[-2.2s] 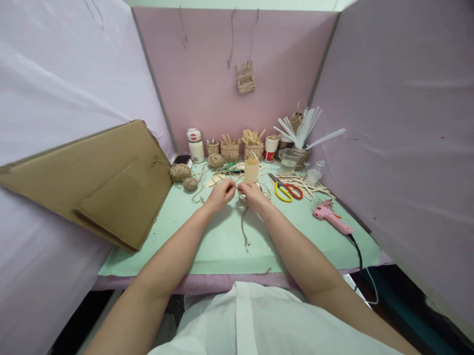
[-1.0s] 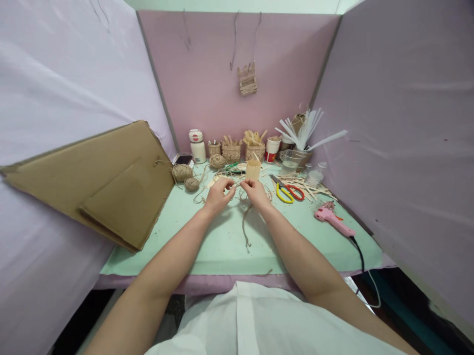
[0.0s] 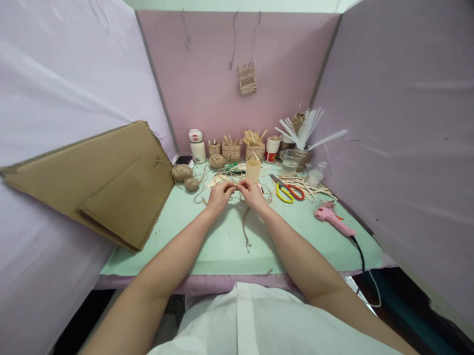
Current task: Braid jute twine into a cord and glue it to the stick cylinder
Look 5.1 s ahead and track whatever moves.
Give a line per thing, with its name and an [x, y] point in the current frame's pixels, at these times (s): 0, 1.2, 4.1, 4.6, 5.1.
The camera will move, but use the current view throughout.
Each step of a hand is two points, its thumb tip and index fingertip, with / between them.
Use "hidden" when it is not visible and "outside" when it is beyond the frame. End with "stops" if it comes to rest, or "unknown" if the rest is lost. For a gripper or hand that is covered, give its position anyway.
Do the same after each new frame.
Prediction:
partly braided jute twine cord: [245, 214] [245, 214] [222, 213] [224, 213] [228, 214]
left hand: [234, 187]/[236, 189] [232, 182]/[233, 187] [211, 175]/[206, 179] [218, 178]/[214, 183] [229, 181]/[233, 188]
right hand: [238, 185]/[237, 187] [242, 186]/[240, 189] [328, 147]/[323, 156] [312, 163]/[319, 151] [231, 194]/[229, 195]

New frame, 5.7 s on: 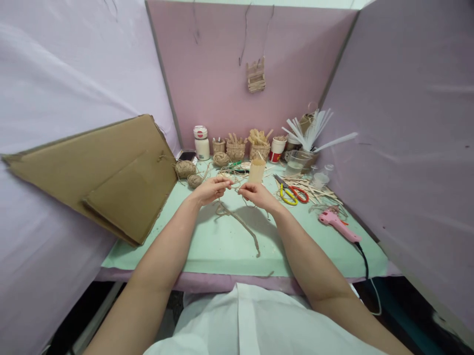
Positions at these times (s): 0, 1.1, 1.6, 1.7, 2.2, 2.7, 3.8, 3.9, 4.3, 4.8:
partly braided jute twine cord: [228, 212] [226, 207] [231, 213] [233, 212] [233, 211] [228, 202] [232, 206] stops
left hand: [232, 182]/[233, 183] [227, 189]/[226, 187] [239, 194]/[238, 194] [238, 190]/[237, 190] [232, 183]/[232, 175] [225, 173]/[225, 165] [241, 187]/[235, 183] [242, 187]/[237, 185] [244, 188]/[242, 188] [244, 189]/[242, 188]
right hand: [239, 191]/[240, 196] [272, 167]/[268, 171] [319, 220]/[302, 222] [323, 224]/[303, 225] [281, 261]/[262, 255] [235, 208]/[234, 209] [238, 185]/[243, 186] [241, 183]/[243, 185] [244, 184]/[243, 185] [246, 183]/[248, 184]

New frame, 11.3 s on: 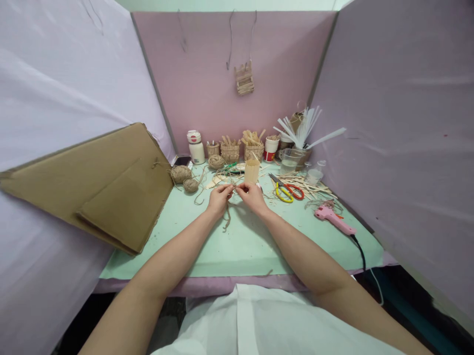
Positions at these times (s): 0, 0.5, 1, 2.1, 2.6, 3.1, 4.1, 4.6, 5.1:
left hand: [235, 185]/[234, 186] [236, 186]/[235, 185] [235, 186]/[234, 186] [237, 189]/[230, 186] [238, 188]/[231, 185] [235, 187]/[230, 183] [240, 189]/[233, 185] stops
right hand: [238, 187]/[237, 189] [239, 188]/[237, 189] [237, 187]/[238, 189] [239, 189]/[238, 194] [239, 188]/[238, 190] [237, 185]/[235, 190] [241, 183]/[240, 186] [252, 179]/[251, 182] [248, 175]/[244, 179]

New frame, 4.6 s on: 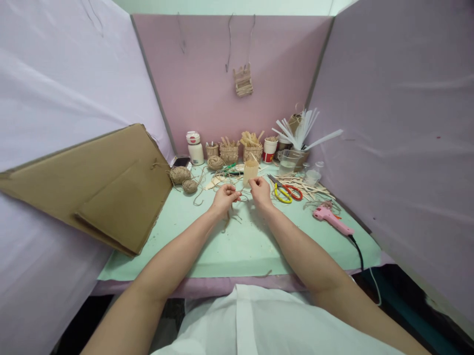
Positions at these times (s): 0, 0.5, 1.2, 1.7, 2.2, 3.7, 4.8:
partly braided jute twine cord: [229, 211] [229, 210] [229, 211] [228, 210] [226, 201] [228, 210] [228, 210]
left hand: [244, 192]/[235, 189] [240, 191]/[238, 186] [236, 189]/[236, 185] [237, 188]/[237, 185] [219, 177]/[217, 174] [239, 192]/[237, 194] [237, 192]/[237, 194]
right hand: [251, 180]/[250, 183] [247, 176]/[243, 179] [238, 186]/[239, 191] [248, 186]/[248, 188] [261, 192]/[263, 179] [238, 190]/[238, 190] [238, 190]/[238, 191]

